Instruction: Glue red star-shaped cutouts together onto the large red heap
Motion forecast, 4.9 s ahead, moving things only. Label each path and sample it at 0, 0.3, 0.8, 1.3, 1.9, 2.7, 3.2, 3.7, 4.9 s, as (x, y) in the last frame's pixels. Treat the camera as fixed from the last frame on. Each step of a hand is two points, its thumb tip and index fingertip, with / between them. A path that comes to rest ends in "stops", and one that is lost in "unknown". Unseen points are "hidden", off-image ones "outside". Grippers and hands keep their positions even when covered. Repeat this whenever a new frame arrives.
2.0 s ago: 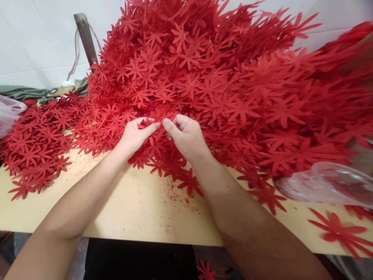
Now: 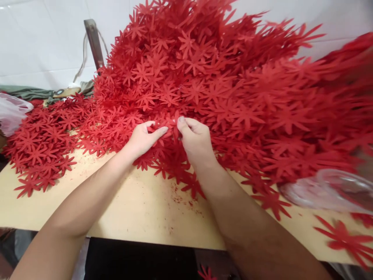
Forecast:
stack of red star-shaped cutouts: (173, 124) (198, 118) (160, 123) (164, 122) (177, 125) (165, 122) (168, 123) (184, 119) (184, 122)
left hand: (170, 128)/(162, 133) (161, 123)/(154, 128) (163, 130)/(159, 127) (166, 126)/(160, 136) (159, 119)/(158, 126) (165, 123)/(157, 128) (167, 122)/(156, 129) (157, 118)/(151, 122) (145, 115)/(142, 115)
right hand: (175, 115)/(177, 132) (200, 107)/(192, 116) (161, 128)/(165, 119) (161, 129)/(162, 129) (178, 116)/(188, 120) (165, 125)/(168, 128) (170, 120)/(175, 123) (187, 111)/(188, 121) (186, 115)/(193, 117)

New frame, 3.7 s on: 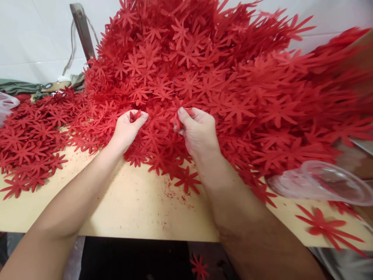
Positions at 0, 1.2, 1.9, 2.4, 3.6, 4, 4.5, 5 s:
stack of red star-shaped cutouts: (177, 114) (176, 117) (159, 122) (168, 118) (144, 116) (155, 119) (170, 118) (160, 119)
left hand: (149, 114)/(144, 118) (137, 110)/(135, 111) (145, 111)/(141, 117) (167, 121)/(160, 122) (145, 117)/(149, 113) (159, 123)/(156, 128) (153, 117)/(155, 122) (159, 121)/(156, 125)
right hand: (179, 106)/(180, 116) (178, 110)/(186, 112) (155, 124)/(162, 128) (170, 110)/(175, 132) (178, 111)/(184, 101) (154, 123)/(151, 122) (172, 108)/(177, 117) (165, 118)/(168, 118)

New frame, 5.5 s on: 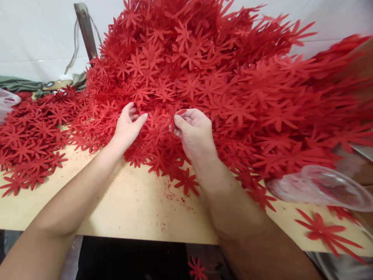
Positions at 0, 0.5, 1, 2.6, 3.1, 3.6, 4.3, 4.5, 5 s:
stack of red star-shaped cutouts: (173, 118) (163, 116) (146, 112) (164, 121) (160, 120) (166, 116) (153, 113) (159, 118) (166, 120)
left hand: (146, 115)/(137, 104) (172, 118)/(166, 124) (145, 112)/(141, 114) (162, 125)/(160, 121) (155, 122)/(151, 123) (157, 120)/(156, 118) (148, 115)/(146, 116) (156, 122)/(154, 120) (163, 118)/(158, 118)
right hand: (172, 116)/(179, 115) (162, 115)/(172, 131) (181, 107)/(185, 109) (167, 115)/(168, 128) (183, 107)/(187, 101) (166, 114)/(173, 129) (179, 110)/(190, 106) (163, 117)/(163, 118) (161, 117)/(166, 125)

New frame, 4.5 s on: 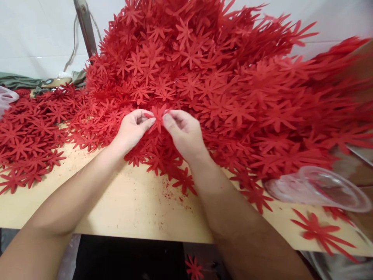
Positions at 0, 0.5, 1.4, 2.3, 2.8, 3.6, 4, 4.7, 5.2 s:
stack of red star-shaped cutouts: (159, 117) (165, 119) (162, 118) (157, 125) (143, 111) (159, 117) (159, 121) (165, 119) hidden
left hand: (155, 121)/(153, 119) (162, 117)/(158, 116) (159, 117)/(156, 122) (154, 111)/(148, 126) (140, 110)/(137, 118) (154, 118)/(148, 126) (156, 123)/(153, 128) (163, 118)/(160, 122) (108, 72)/(116, 74)
right hand: (162, 116)/(162, 117) (160, 116)/(165, 124) (156, 118)/(158, 120) (158, 127)/(164, 134) (193, 113)/(196, 119) (189, 109)/(192, 102) (156, 123)/(161, 123) (165, 118)/(171, 131) (151, 135)/(172, 110)

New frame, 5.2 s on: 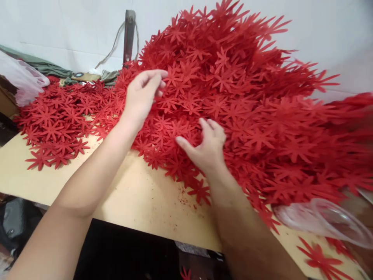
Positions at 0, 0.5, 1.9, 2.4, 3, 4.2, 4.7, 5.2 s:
large heap of red cutouts: (219, 101) (213, 101) (201, 100) (200, 97) (208, 101) stops
small stack of dark red star-shaped cutouts: hidden hidden hidden hidden (74, 155) (83, 144) (134, 119) (178, 125)
left hand: (158, 76)/(165, 79) (127, 45)/(131, 38) (181, 152)/(182, 149) (179, 150)/(183, 152) (185, 165)/(194, 164) (180, 158)/(183, 162) (186, 130)/(185, 124) (170, 140)/(177, 136)
right hand: (174, 141)/(198, 121) (195, 144)/(189, 133) (262, 124)/(273, 126) unknown

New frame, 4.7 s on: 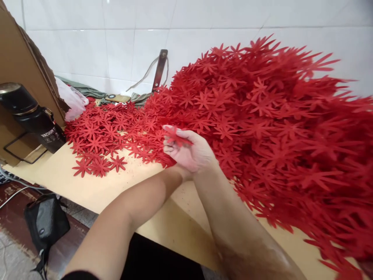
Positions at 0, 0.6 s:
small stack of dark red star-shaped cutouts: (177, 137) (223, 146)
left hand: (227, 150)/(225, 144) (206, 158)/(213, 155)
right hand: (173, 132)/(167, 127) (238, 121)/(216, 137)

